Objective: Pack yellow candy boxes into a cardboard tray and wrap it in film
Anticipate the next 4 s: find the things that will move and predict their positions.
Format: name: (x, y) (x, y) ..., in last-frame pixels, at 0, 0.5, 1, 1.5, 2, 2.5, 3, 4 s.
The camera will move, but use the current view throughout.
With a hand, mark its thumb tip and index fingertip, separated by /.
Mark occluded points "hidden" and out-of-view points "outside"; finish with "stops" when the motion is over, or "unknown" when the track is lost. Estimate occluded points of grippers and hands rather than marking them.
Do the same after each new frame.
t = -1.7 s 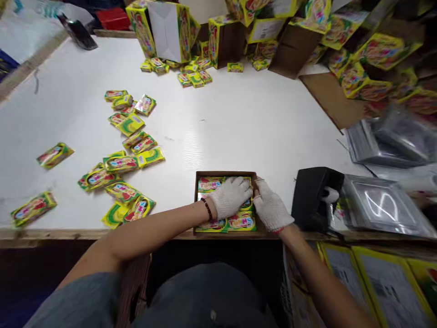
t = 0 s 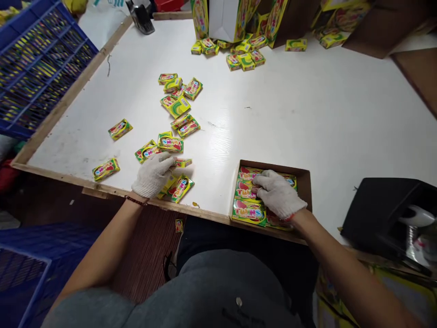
yellow candy box: (179, 164) (261, 185) (258, 174) hidden hidden hidden hidden hidden
yellow candy box: (181, 189) (181, 189) (186, 184) (183, 186) (253, 196) (250, 191) hidden hidden
yellow candy box: (167, 186) (167, 186) (167, 186) (167, 186) (167, 186) (177, 178) (261, 192) hidden
yellow candy box: (171, 144) (171, 144) (171, 144) (171, 144) (171, 144) (171, 144) (171, 144) (209, 140)
left hand: (173, 166)/(179, 164) (244, 180)/(260, 166) (192, 197)/(185, 186) (185, 198)/(181, 180) (248, 213)/(259, 181) (181, 182)/(174, 172) (207, 163)/(208, 147) (203, 152)/(203, 145)
right hand: (254, 187)/(251, 189) (269, 176)/(265, 160) (262, 176)/(268, 170) (253, 187)/(249, 178) (255, 193)/(255, 186) (256, 207)/(257, 210) (271, 185)/(265, 182) (262, 179)/(257, 180)

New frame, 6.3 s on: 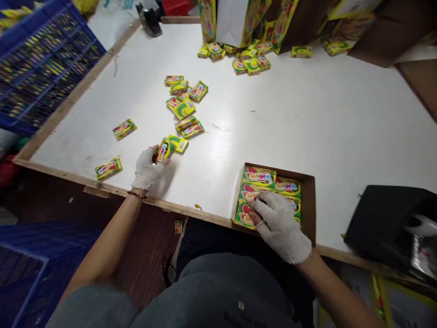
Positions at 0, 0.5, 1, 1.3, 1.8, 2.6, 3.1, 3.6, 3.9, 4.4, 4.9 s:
yellow candy box: (163, 151) (254, 195) (257, 191) stops
yellow candy box: (178, 143) (178, 143) (213, 147) (274, 160) (264, 171) (262, 172) stops
yellow candy box: (186, 123) (186, 123) (186, 123) (186, 123) (186, 123) (186, 123) (189, 121) (215, 148) (296, 197) (287, 220) hidden
yellow candy box: (192, 130) (192, 130) (192, 130) (192, 130) (192, 130) (192, 130) (196, 128) (216, 159) (220, 158) stops
yellow candy box: (109, 168) (109, 168) (109, 168) (109, 168) (109, 168) (109, 168) (109, 168) (109, 168) (109, 168) (109, 168) (130, 165)
left hand: (171, 160)/(164, 150) (245, 184)/(242, 180) (216, 156)/(211, 147) (270, 161)/(263, 158) (257, 158)/(261, 155) (252, 169)/(253, 153) (198, 128)/(191, 115) (214, 159)/(211, 138) (277, 202)/(301, 181) (208, 179)/(208, 165) (139, 170)/(129, 167)
right hand: (251, 211)/(249, 207) (258, 200)/(254, 184) (270, 189)/(273, 164) (277, 171)/(276, 151) (280, 167)/(274, 165) (270, 182)/(274, 169) (263, 186)/(275, 169) (283, 182)/(289, 162) (296, 183)/(281, 184) (287, 219)/(277, 210) (291, 222)/(283, 211)

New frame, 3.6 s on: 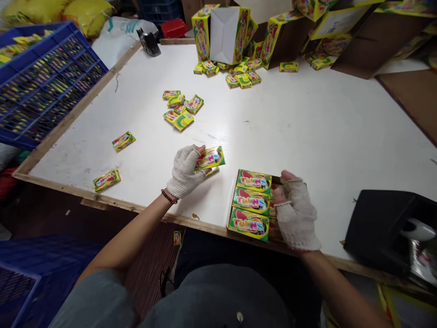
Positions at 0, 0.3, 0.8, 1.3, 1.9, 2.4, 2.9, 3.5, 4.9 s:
yellow candy box: (209, 158) (285, 205) (283, 227) hidden hidden hidden hidden hidden hidden
yellow candy box: (211, 168) (214, 167) (214, 167) (214, 167) (214, 167) (214, 167) (231, 168) (257, 169) (293, 185)
yellow candy box: (106, 179) (106, 179) (106, 179) (128, 176) (286, 192) (311, 174) (298, 192) (287, 206) hidden
left hand: (209, 168)/(206, 148) (270, 209)/(290, 188) (204, 188)/(204, 174) (137, 180)/(126, 179) (274, 199)/(285, 175) (283, 190)/(279, 178) (229, 178)/(229, 164) (239, 179)/(244, 153) (278, 203)/(280, 189)
right hand: (275, 189)/(281, 169) (287, 190)/(274, 190) (284, 226)/(274, 217) (288, 229)/(279, 217) (293, 190)/(284, 176) (308, 181)/(300, 171) unknown

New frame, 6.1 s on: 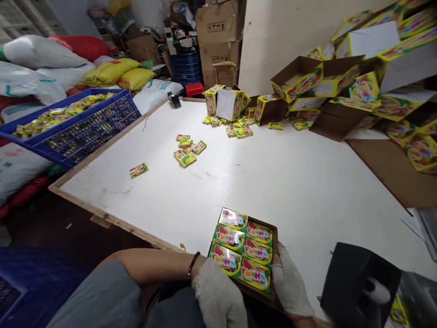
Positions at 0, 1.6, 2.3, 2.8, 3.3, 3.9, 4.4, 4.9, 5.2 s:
yellow candy box: (187, 159) (187, 159) (187, 159) (187, 159) (190, 219) (230, 229) (263, 249) hidden hidden
yellow candy box: (180, 155) (201, 191) (205, 199) (205, 199) (205, 199) (205, 199) (205, 199) (210, 199) (217, 201)
yellow candy box: (199, 147) (216, 171) (224, 183) stops
yellow candy box: (186, 143) (221, 184) (231, 194) (238, 201) stops
yellow candy box: (188, 149) (207, 181) (237, 215) (264, 252) (260, 273) (258, 271) hidden hidden hidden
left hand: outside (211, 188)/(217, 172) (237, 204)/(248, 218) (255, 241)/(252, 232) (184, 223)/(193, 213) (228, 245)/(228, 220) (269, 259)/(265, 248) (209, 207)/(210, 196) (213, 199)/(220, 201)

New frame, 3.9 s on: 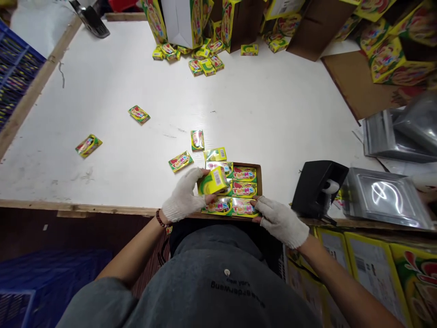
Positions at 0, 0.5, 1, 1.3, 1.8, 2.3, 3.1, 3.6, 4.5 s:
yellow candy box: (213, 181) (243, 188) hidden hidden hidden hidden hidden hidden hidden
yellow candy box: (181, 161) (181, 161) (186, 159) (193, 158) (238, 173) (258, 165) (249, 170) (245, 170) hidden
yellow candy box: (197, 140) (197, 140) (197, 140) (197, 140) (197, 140) (197, 140) (197, 140) (197, 140) (249, 170)
left hand: (214, 195)/(208, 174) (252, 195)/(247, 187) (187, 167)/(185, 156) (188, 157)/(196, 158) (238, 168)/(240, 172) (247, 183)/(253, 160) (251, 191)/(256, 177) (224, 157)/(226, 151) (231, 175)/(253, 152)
right hand: (256, 213)/(247, 204) (264, 193)/(254, 179) unknown

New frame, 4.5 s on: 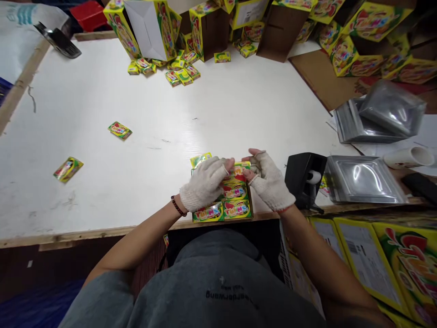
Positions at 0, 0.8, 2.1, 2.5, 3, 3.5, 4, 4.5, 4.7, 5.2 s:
yellow candy box: (236, 173) (236, 203) hidden hidden hidden hidden hidden hidden hidden hidden
yellow candy box: (201, 160) (206, 160) (234, 185) (231, 195) (232, 191) (232, 191) (232, 191) hidden hidden hidden
yellow candy box: (120, 130) (120, 130) (120, 130) (117, 129) (168, 128) (235, 163) (230, 173) hidden hidden hidden
clear plastic cover: (364, 179) (364, 179) (364, 179) (364, 179) (364, 179) (364, 179) (364, 179) (364, 179) (364, 179) (359, 171)
left hand: (218, 181)/(234, 156) (207, 152)/(206, 146) (226, 184)/(228, 171) (134, 131)/(118, 125) (177, 137)/(161, 120) (208, 171)/(207, 157) (211, 175)/(211, 165) (233, 187)/(233, 170) (241, 195)/(242, 174) (240, 194)/(241, 173)
right hand: (244, 172)/(244, 157) (240, 201)/(234, 196) (240, 177)/(235, 175) (234, 194)/(228, 188) (234, 182)/(228, 174) (240, 163)/(228, 157) (233, 174)/(226, 168) (279, 154)/(280, 143) (346, 155)/(343, 154) (334, 162)/(335, 168)

